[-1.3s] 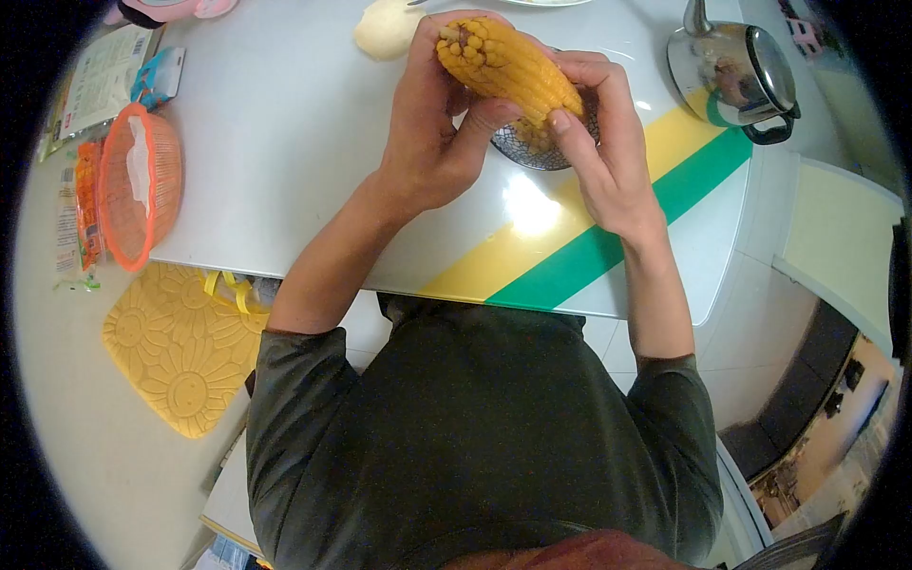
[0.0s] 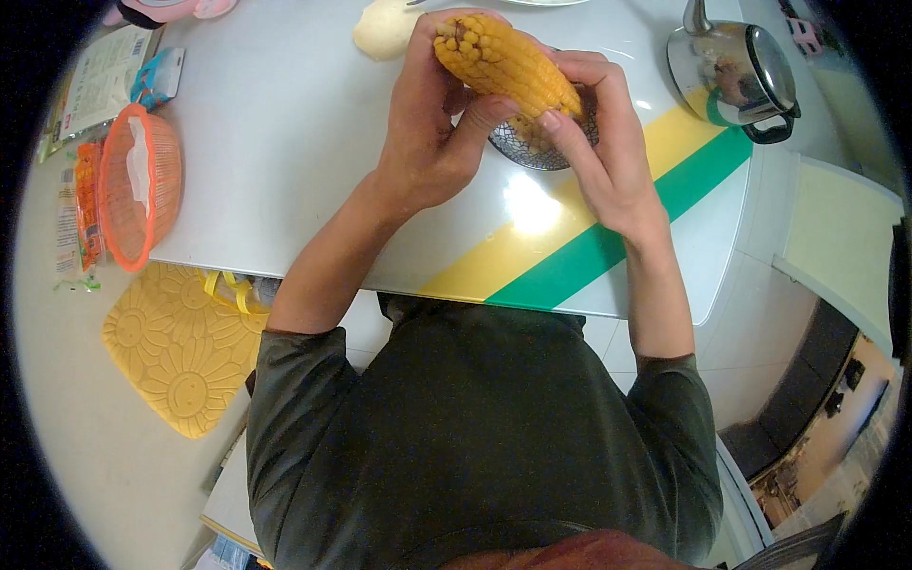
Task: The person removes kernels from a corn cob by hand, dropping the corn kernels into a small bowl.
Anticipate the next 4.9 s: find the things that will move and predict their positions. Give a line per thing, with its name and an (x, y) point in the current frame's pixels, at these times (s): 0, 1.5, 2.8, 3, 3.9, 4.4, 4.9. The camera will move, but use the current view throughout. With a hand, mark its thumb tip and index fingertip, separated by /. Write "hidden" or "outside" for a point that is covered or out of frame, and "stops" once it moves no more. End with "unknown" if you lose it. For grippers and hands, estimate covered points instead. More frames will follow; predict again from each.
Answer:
right hand: (542, 113)/(557, 68) (561, 111)/(558, 64) (550, 112)/(559, 70) stops

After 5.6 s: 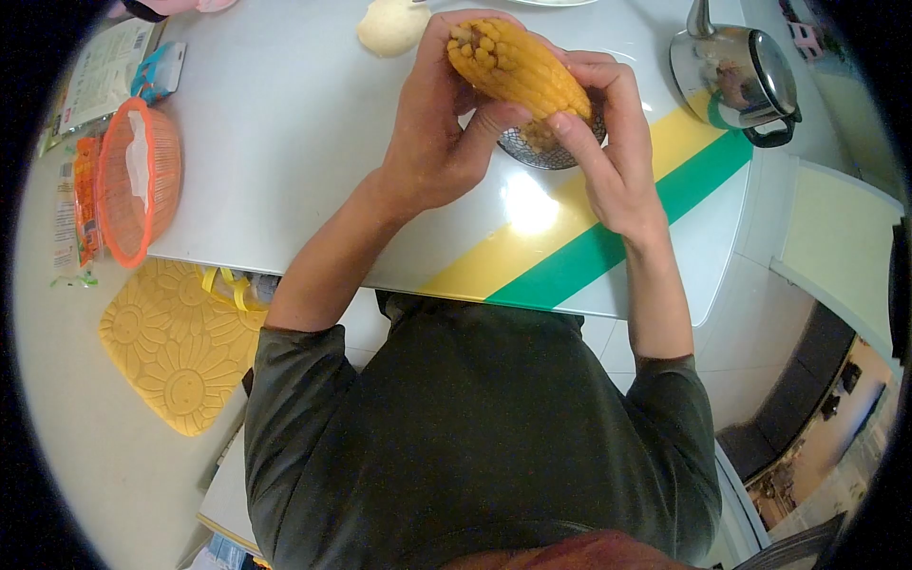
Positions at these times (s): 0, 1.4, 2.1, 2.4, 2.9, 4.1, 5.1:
yellow corn cob: (517, 71) (517, 70) (516, 72) (516, 71) (496, 53) (519, 83) (488, 57)
corn kernel: hidden hidden hidden hidden hidden (631, 297) (630, 262)
left hand: (520, 103)/(493, 29) (520, 100)/(505, 30) (526, 100)/(505, 32) (530, 103)/(509, 31) (511, 80)/(481, 11) (527, 99)/(497, 26) (496, 75)/(468, 9)
right hand: (549, 117)/(565, 69) (553, 111)/(567, 68) (559, 107)/(566, 72) (564, 111)/(566, 70) (596, 90)/(591, 81) (636, 307)/(641, 294) (637, 268)/(642, 261)

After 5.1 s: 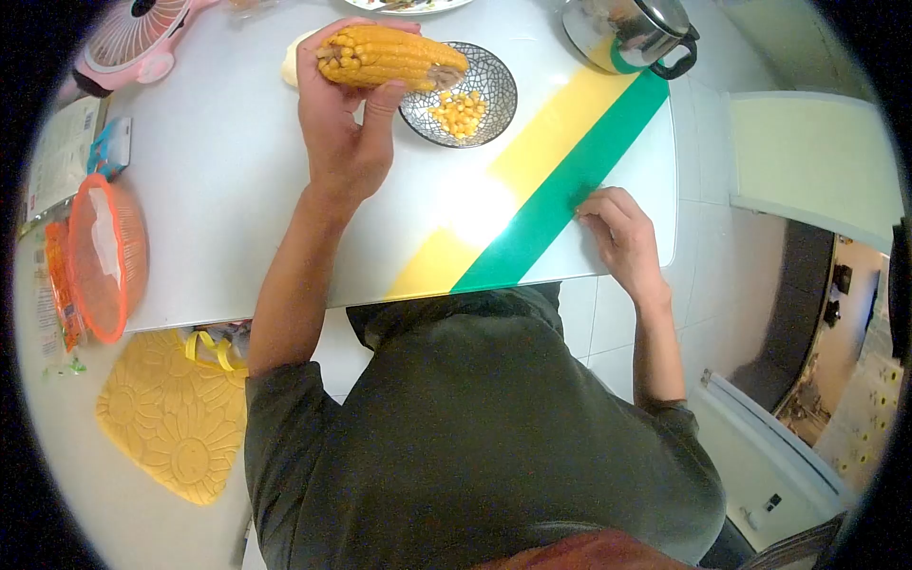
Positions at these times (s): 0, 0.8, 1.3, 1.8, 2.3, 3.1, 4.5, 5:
left hand: (400, 71)/(366, 24) (395, 56)/(360, 26) (392, 53)/(355, 29) (417, 69)/(368, 31) (420, 73)/(372, 34) (423, 74)/(376, 35) (418, 73)/(375, 30) (434, 78)/(384, 41)
right hand: (586, 220)/(588, 210) (487, 112)/(482, 101) (494, 76)/(471, 65) (431, 97)/(438, 34) (432, 87)/(437, 34) (459, 81)/(443, 33) (477, 77)/(460, 39) (436, 89)/(446, 39)

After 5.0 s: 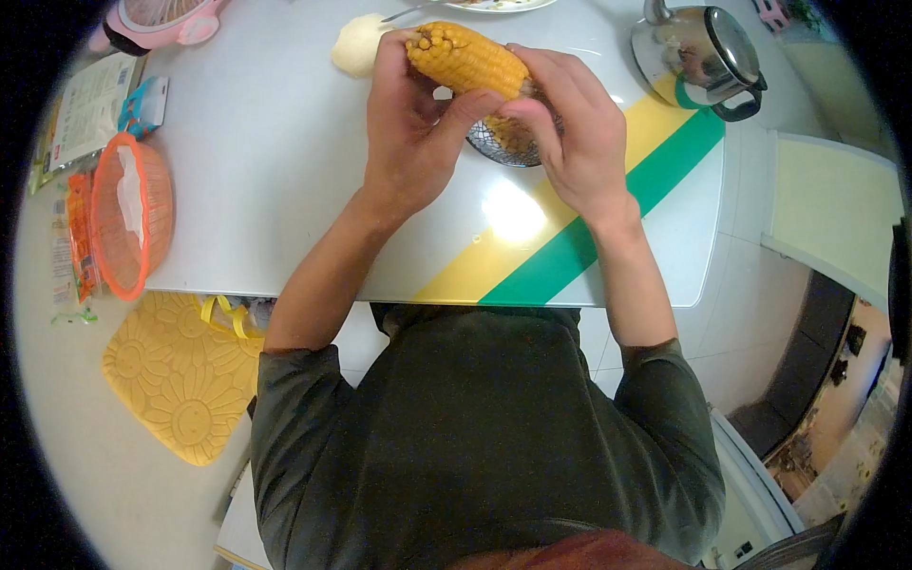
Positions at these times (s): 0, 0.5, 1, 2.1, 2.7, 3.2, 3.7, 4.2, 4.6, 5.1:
yellow corn cob: (469, 63) (465, 60) (471, 62) (464, 62) (467, 63) (466, 60) (449, 56) (456, 58) (452, 58) (461, 63)
left hand: (498, 94)/(448, 43) (493, 90)/(445, 43) (497, 92)/(449, 46) (491, 91)/(442, 41) (493, 94)/(444, 39) (480, 81)/(449, 26) (449, 65)/(422, 15) (454, 68)/(424, 23) (433, 57)/(416, 12) (449, 64)/(420, 35)
right hand: (498, 106)/(516, 53) (497, 111)/(510, 52) (497, 106)/(515, 57) (507, 97)/(513, 52) (501, 99)/(513, 57) (533, 87)/(521, 52) (558, 108)/(541, 89) (556, 102)/(559, 88) (572, 94)/(563, 70) (514, 128)/(540, 56)

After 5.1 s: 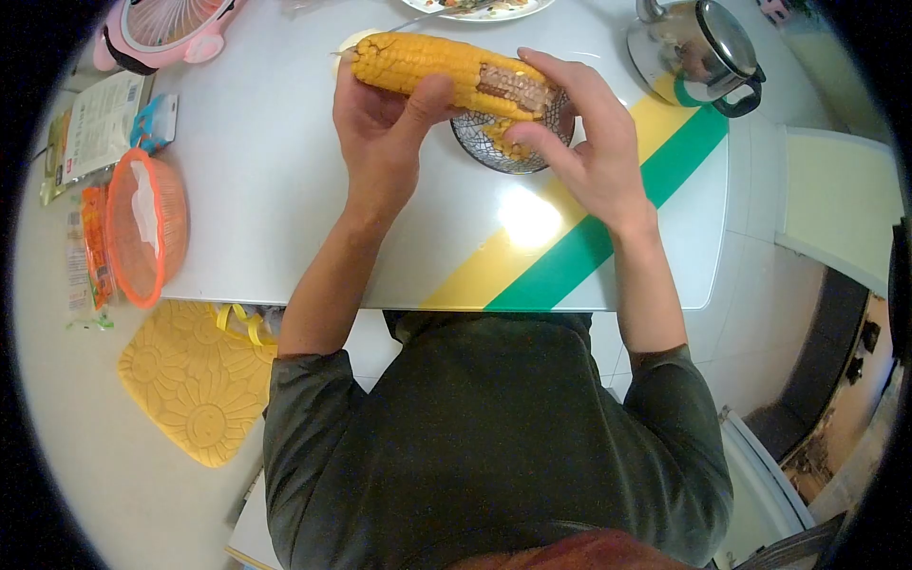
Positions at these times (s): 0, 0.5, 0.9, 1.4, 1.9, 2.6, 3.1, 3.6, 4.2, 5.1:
left hand: (438, 78)/(411, 50) (475, 93)/(429, 55) (473, 90)/(425, 55) (472, 86)/(424, 56) (481, 96)/(426, 59) (483, 98)/(429, 60) (488, 103)/(434, 63) (487, 98)/(433, 63) (489, 103)/(437, 63) (481, 100)/(437, 56)
right hand: (506, 136)/(527, 63) (503, 116)/(515, 68) (496, 110)/(507, 63) (499, 106)/(508, 65) (515, 100)/(502, 55) (486, 134)/(507, 60) (493, 117)/(507, 70) (501, 105)/(507, 67) (494, 116)/(509, 70) (529, 108)/(510, 58)

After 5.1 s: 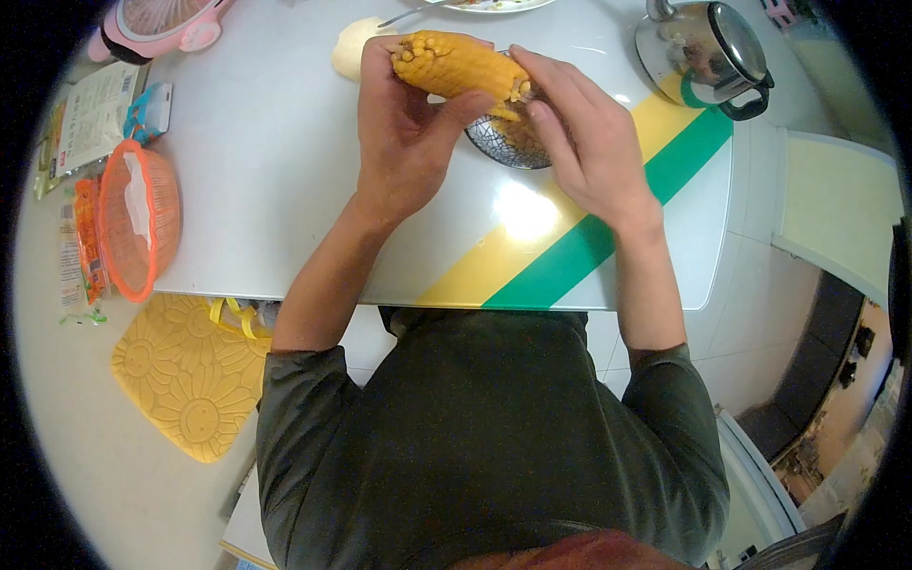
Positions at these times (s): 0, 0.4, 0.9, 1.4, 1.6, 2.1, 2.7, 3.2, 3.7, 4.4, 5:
yellow corn cob: (463, 70) (457, 69) (466, 70) (465, 67) (469, 69) (480, 73) (498, 76) (506, 101) (510, 108) stops
left hand: (486, 94)/(441, 47) (474, 87)/(435, 29) (473, 88)/(441, 29) (437, 68)/(427, 12) (438, 70)/(432, 12) (476, 90)/(441, 21) (465, 97)/(462, 41) (519, 150)/(511, 82) (525, 145)/(513, 91) (517, 148)/(505, 83) (507, 155)/(498, 87)
right hand: (536, 103)/(518, 52) (540, 111)/(521, 82) (554, 119)/(549, 106) (552, 107)/(557, 60) (537, 122)/(548, 67) (541, 114)/(547, 68) (565, 105)/(567, 47) (566, 97)/(554, 46) (570, 72)/(535, 60) (579, 81)/(535, 60) (576, 90)/(533, 71)

